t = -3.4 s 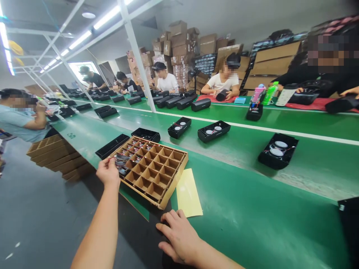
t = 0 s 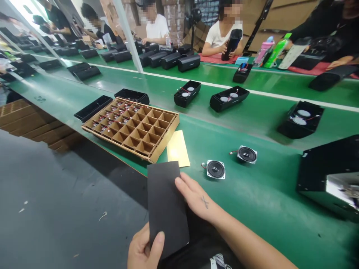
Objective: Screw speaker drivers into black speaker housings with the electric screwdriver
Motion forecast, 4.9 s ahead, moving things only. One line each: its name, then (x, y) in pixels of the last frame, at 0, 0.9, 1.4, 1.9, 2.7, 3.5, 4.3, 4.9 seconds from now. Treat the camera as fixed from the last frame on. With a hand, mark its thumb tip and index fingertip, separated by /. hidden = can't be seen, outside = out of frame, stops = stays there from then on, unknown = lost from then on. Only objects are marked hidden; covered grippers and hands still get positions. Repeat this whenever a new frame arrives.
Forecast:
square-framed speaker driver with red wire: (215, 170) (215, 170) (215, 170) (215, 170) (215, 170) (215, 170) (216, 170) (232, 159)
square-framed speaker driver with red wire: (247, 155) (247, 155) (247, 155) (247, 155) (247, 155) (261, 190) (243, 203) (243, 203)
black adhesive foam sheet: (167, 208) (221, 209) (237, 215) (237, 207) (225, 209) (234, 206) stops
thin black foam strip: hidden hidden hidden (250, 185) outside (334, 218) (289, 169) (254, 154)
left hand: (164, 230)/(167, 226) (222, 187)/(222, 189) (233, 192)/(240, 197) (233, 184)/(237, 185) (202, 188)/(200, 184) (253, 192)/(265, 180) (215, 166)/(214, 167) (233, 153)/(232, 157)
right hand: (175, 178)/(171, 185) (230, 189)/(227, 184) (240, 190)/(241, 193) (254, 182)/(254, 187) outside (329, 199)/(323, 199) (279, 150)/(275, 152) (257, 151)/(254, 155)

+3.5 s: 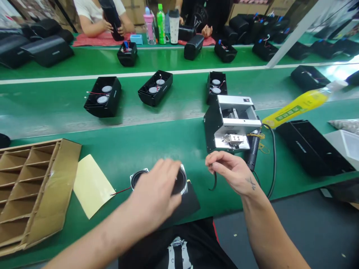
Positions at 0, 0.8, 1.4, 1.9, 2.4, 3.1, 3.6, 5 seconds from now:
square-framed speaker driver with red wire: (140, 180) (142, 181) (138, 171) (147, 175) (149, 179) (148, 178) (147, 177) (144, 185)
square-framed speaker driver with red wire: (177, 180) (172, 199) stops
thin black foam strip: (215, 178) (176, 159) (151, 157) (156, 156) (160, 166) (161, 166) (161, 166) (152, 167)
left hand: (172, 186)/(179, 167) (142, 176)/(143, 176) (138, 162)/(147, 161) (151, 167)/(161, 164) (153, 171)/(157, 179) (152, 170)/(156, 181) (150, 169)/(155, 181) (143, 174)/(154, 175)
right hand: (210, 163)/(209, 164) (164, 144)/(165, 145) (150, 154)/(153, 157) (148, 160)/(149, 163) (149, 162)/(151, 167) (149, 163)/(152, 167) (148, 163)/(151, 167) (156, 167)/(156, 169)

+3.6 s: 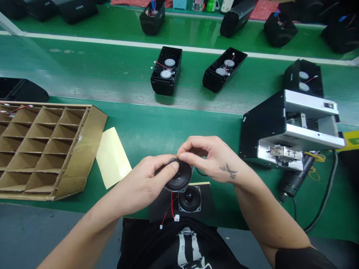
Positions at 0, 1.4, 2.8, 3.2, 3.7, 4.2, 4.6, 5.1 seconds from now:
square-framed speaker driver with red wire: (178, 174) (172, 182) (176, 184) (179, 184) (181, 193) stops
thin black foam strip: (194, 164) (181, 162) (187, 168) (183, 169) (181, 174) (184, 174) (184, 175) (187, 176)
left hand: (181, 164)/(181, 178) (171, 167)/(180, 170) (176, 168)/(175, 175) (176, 170)/(182, 166) (181, 184)/(194, 178) (179, 186)/(193, 177) (176, 183)/(188, 178) (178, 181)/(184, 181)
right hand: (178, 156)/(180, 161) (188, 164)/(185, 165) (190, 171)/(194, 173) (181, 174)/(182, 172) (184, 172)/(185, 175) (189, 170)/(193, 176) (189, 171)/(190, 176) (192, 174)/(198, 178)

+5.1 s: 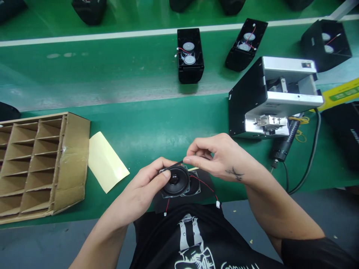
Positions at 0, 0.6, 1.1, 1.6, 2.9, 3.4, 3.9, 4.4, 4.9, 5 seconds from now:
square-framed speaker driver with red wire: (175, 180) (176, 178) (176, 178) (166, 163) (165, 170) (171, 176) (173, 177) stops
thin black foam strip: (179, 163) (182, 164) (183, 163) (173, 135) (174, 150) (173, 159) (175, 160) (178, 163) stops
left hand: (171, 170)/(179, 168) (173, 166)/(178, 168) (175, 164)/(178, 169) (160, 151)/(169, 150) (165, 161)/(171, 156) (164, 167)/(171, 165) (166, 163)/(168, 170) (170, 165)/(167, 170) (172, 163)/(168, 170) (173, 163)/(167, 171)
right hand: (183, 160)/(191, 162) (185, 162)/(190, 165) (186, 162)/(189, 163) (186, 170)/(190, 151) (174, 157)/(172, 158) (175, 157)/(181, 160) (178, 157)/(181, 161) (181, 163)/(186, 166) stops

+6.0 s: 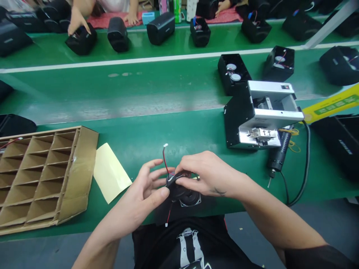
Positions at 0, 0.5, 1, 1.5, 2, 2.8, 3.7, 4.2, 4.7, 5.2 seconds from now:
square-framed speaker driver with red wire: (178, 187) (173, 191) (173, 191) (172, 190) (173, 190) (174, 188) (177, 179) (174, 189) (172, 193) (177, 193)
thin black foam strip: (177, 176) (172, 176) (172, 174) (174, 172) (177, 172) (177, 173) (173, 165) (167, 173) (169, 176) (171, 179)
left hand: (168, 184)/(165, 163) (171, 183)/(179, 172) (167, 181)/(176, 176) (169, 178)/(174, 180) (170, 177)/(176, 179) (172, 174)/(174, 177) (151, 190)/(128, 144) (173, 187)/(185, 173) (176, 193)/(184, 191) (172, 188)/(185, 178)
right hand: (178, 181)/(178, 178) (177, 171)/(181, 173) (178, 170)/(181, 173) (178, 168)/(183, 171) (181, 167)/(186, 172) (181, 170)/(186, 175) (179, 173)/(180, 173) (173, 186)/(170, 170) (172, 176)/(175, 173) (175, 172)/(179, 175)

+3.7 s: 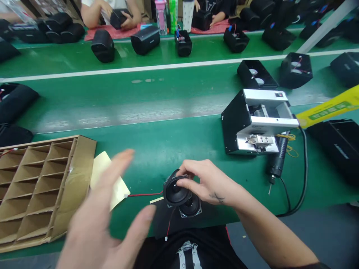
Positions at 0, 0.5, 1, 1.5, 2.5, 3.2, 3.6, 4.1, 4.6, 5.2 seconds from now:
square-framed speaker driver with red wire: (177, 189) (173, 200) (172, 205) (177, 205) (175, 201) (173, 199) (173, 199) (155, 184) (167, 186) (171, 196)
thin black foam strip: (173, 174) (166, 183) (168, 186) (171, 189) (171, 187) hidden hidden hidden hidden hidden
left hand: (150, 203)/(127, 155) (172, 198)/(185, 182) (176, 205)/(184, 202) (172, 199)/(184, 187) (172, 191)/(181, 190) (175, 186)/(182, 188) (175, 187)/(182, 188) (149, 171)/(159, 173) (167, 176)/(173, 174) (174, 185)/(183, 180)
right hand: (178, 182)/(180, 182) (172, 197)/(169, 180) (172, 185)/(174, 182) (174, 182)/(178, 185) (177, 182)/(180, 186) (179, 180)/(181, 185) (178, 182)/(184, 181) (192, 166)/(189, 167) (179, 173)/(176, 171) (179, 182)/(173, 178)

